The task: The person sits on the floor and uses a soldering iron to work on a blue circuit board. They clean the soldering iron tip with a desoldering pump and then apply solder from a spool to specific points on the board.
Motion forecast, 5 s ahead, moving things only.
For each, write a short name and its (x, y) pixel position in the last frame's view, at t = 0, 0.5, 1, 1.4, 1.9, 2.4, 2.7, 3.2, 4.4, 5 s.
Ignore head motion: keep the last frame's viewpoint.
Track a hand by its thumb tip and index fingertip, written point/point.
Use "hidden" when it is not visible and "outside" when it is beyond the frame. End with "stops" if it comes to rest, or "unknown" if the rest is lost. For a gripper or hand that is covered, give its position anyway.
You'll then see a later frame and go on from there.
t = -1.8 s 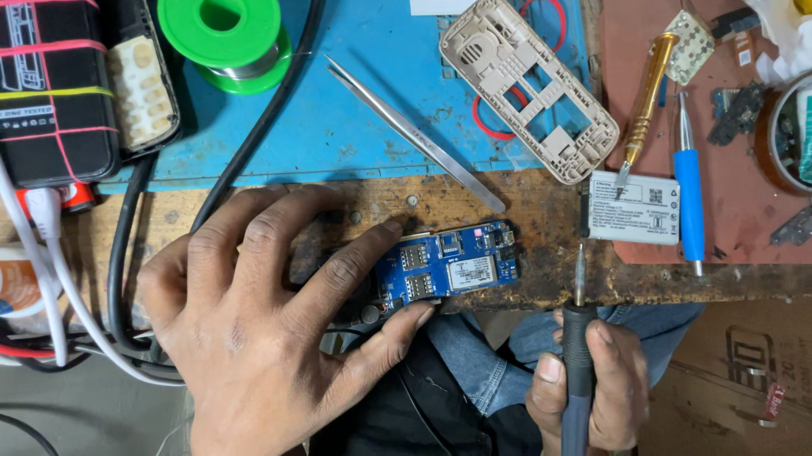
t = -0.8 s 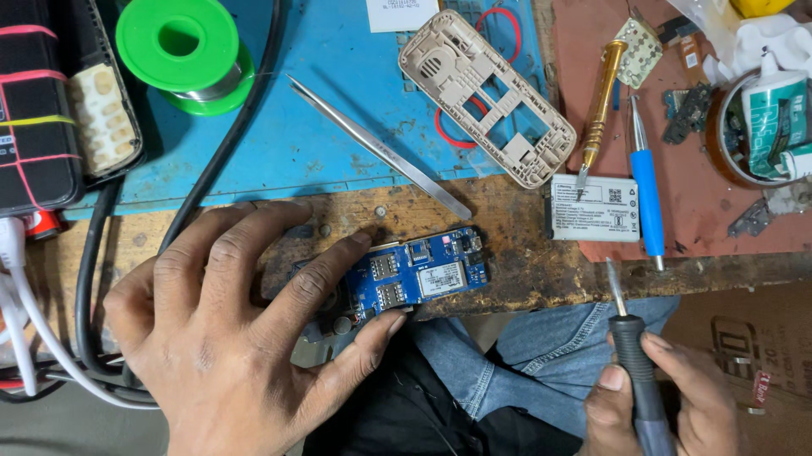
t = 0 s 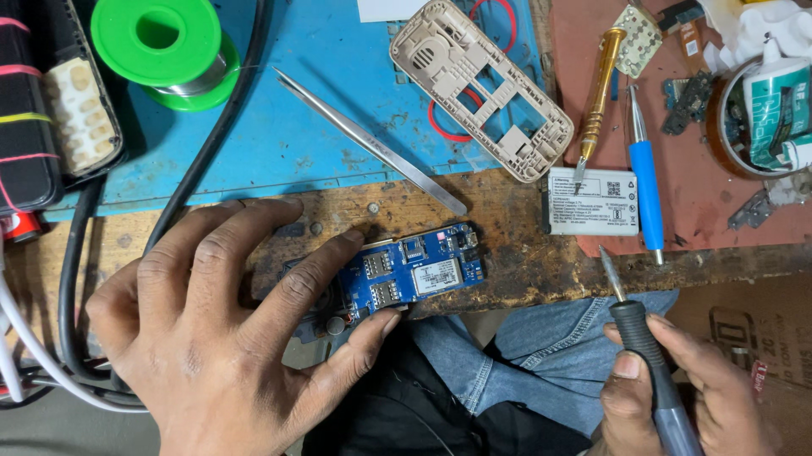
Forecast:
soldering iron with black and grey handle: (647, 352) (646, 355) (702, 372) (684, 361) (667, 343) (667, 351) (637, 359) (663, 367) (629, 361) (634, 365)
right hand: (633, 385)/(648, 316) (624, 380)/(652, 329) (686, 350)/(678, 333) (670, 361)/(671, 322) (665, 333)/(670, 317) (644, 364)/(664, 313) (602, 369)/(635, 340) (649, 351)/(694, 329) (588, 366)/(625, 335) (597, 357)/(645, 336)

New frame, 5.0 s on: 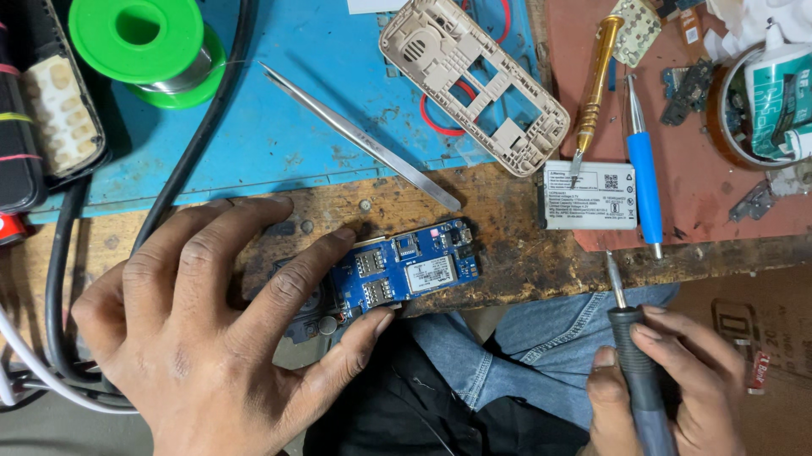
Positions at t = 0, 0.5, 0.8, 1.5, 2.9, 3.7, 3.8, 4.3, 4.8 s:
soldering iron with black and grey handle: (636, 358) (669, 340) (665, 343) (645, 359) (662, 362) (652, 406) (644, 408) (666, 377) (513, 373)
left hand: (382, 309)/(331, 233) (381, 309)/(331, 235) (381, 312)/(329, 236) (384, 311)/(334, 236) (387, 313)/(329, 236) (381, 309)/(329, 238) (383, 309)/(330, 239) (369, 377)/(271, 258) (494, 427)/(453, 400)
right hand: (598, 351)/(646, 329) (661, 347)/(650, 331) (643, 315)/(656, 293) (599, 376)/(650, 321) (630, 352)/(674, 344) (647, 409)/(649, 373) (645, 419)/(638, 380) (612, 370)/(666, 357) (489, 378)/(507, 365)

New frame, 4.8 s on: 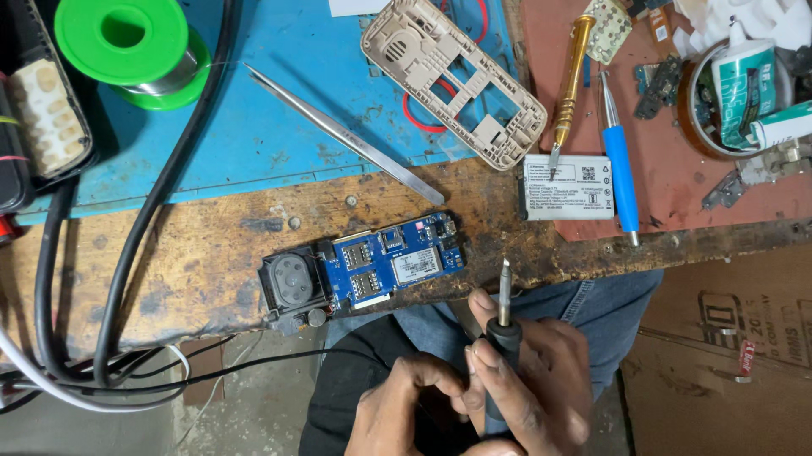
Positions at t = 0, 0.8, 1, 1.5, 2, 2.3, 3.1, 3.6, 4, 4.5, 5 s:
soldering iron with black and grey handle: (500, 370) (477, 372) (474, 375) (468, 391) (471, 387) (468, 378) (466, 378) (466, 376) (468, 371) (466, 369) (465, 377)
blue-handled metal scraper tool: (619, 161) (619, 161) (619, 161) (699, 180) (677, 306) (659, 332) (595, 337) (627, 294) (609, 314) (561, 343) (589, 344)
left hand: (482, 423)/(442, 398) (482, 411)/(460, 377) (475, 413)/(452, 387) (470, 422)/(449, 400) (478, 415)/(452, 396) (468, 405)/(447, 383) (466, 405)/(447, 383) (466, 407)/(452, 384) (466, 406)/(452, 382) (461, 405)/(451, 379) (455, 405)/(451, 374)
right hand: (478, 376)/(493, 361) (652, 287)/(675, 264) (628, 258)/(657, 225) (682, 253)/(710, 238) (600, 274)/(627, 260) (577, 287)/(609, 276) (525, 312)/(590, 277) (551, 288)/(615, 272) (544, 315)/(599, 294) (505, 316)/(560, 290) (547, 314)/(600, 295)

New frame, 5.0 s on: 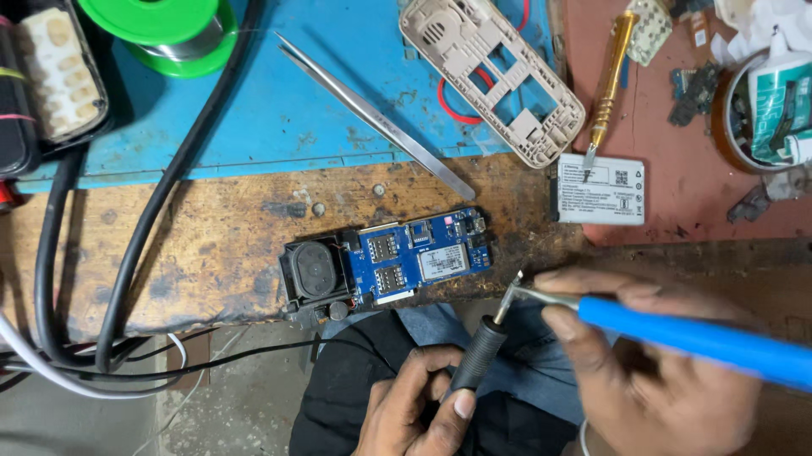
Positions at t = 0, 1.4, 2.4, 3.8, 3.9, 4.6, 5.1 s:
blue-handled metal scraper tool: (670, 333) (670, 349) (673, 331) (671, 355) (661, 356) stops
left hand: (465, 389)/(459, 357) (487, 392)/(471, 359) (478, 385)/(465, 345) (462, 372)/(474, 347) (464, 371)/(471, 345) (473, 377)/(466, 346) (489, 375)/(473, 358)
right hand: (579, 299)/(644, 279) (576, 299)/(643, 287) (572, 300)/(643, 301) (566, 304)/(652, 314) (560, 311)/(644, 316) (565, 309)/(648, 322) (565, 294)/(650, 308)

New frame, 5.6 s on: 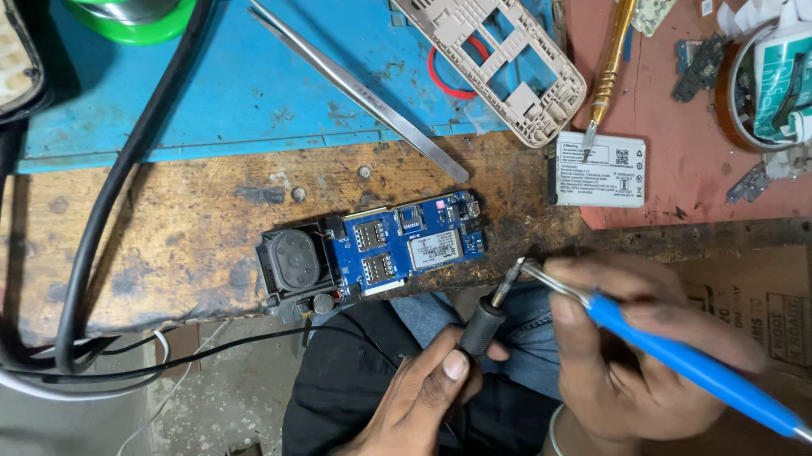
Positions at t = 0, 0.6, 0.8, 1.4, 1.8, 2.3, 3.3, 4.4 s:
soldering iron with black and grey handle: (472, 342) (469, 343) (470, 351) (470, 350) (467, 353) (476, 360) (480, 365) (469, 362)
blue-handled metal scraper tool: (662, 350) (656, 356) (638, 380) (636, 390) (641, 385) (596, 378) (546, 385) (539, 390)
left hand: (455, 356)/(489, 358) (471, 366)/(467, 368) (479, 370)/(468, 366) (481, 370)/(470, 368) (474, 369)/(468, 370) (475, 374)/(477, 375) (480, 366)/(486, 372) (472, 374)/(471, 370)
right hand: (562, 300)/(649, 316) (563, 306)/(644, 320) (546, 312)/(632, 328) (541, 304)/(631, 319) (545, 297)/(633, 314) (540, 327)/(577, 336) (533, 372)/(559, 342) (512, 383)/(535, 346)

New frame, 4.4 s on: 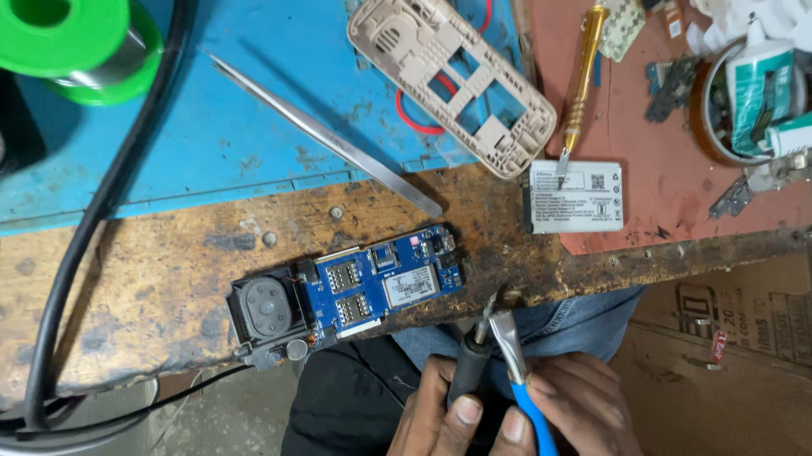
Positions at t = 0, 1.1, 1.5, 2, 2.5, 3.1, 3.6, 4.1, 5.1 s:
soldering iron with black and grey handle: (466, 379) (459, 362) (462, 374) (462, 369) (465, 376) (476, 355) stops
blue-handled metal scraper tool: (532, 412) (546, 355) (564, 414) (539, 396) (564, 416) (536, 355) (584, 395) (553, 402) (544, 422)
left hand: (468, 392)/(469, 386) (441, 384)/(472, 391) (451, 375)/(470, 385) (470, 387)/(461, 375) (487, 385)/(458, 372) (497, 381)/(496, 363) (477, 369)/(483, 379) (482, 381)/(484, 383) (459, 368)/(490, 379)
right hand: (506, 403)/(525, 367) (529, 364)/(557, 337) (535, 382)/(560, 357) (506, 375)/(537, 343) (538, 395)/(560, 365) (519, 383)/(548, 345) (546, 361)/(569, 328) (541, 378)/(570, 352) (522, 388)/(546, 359)

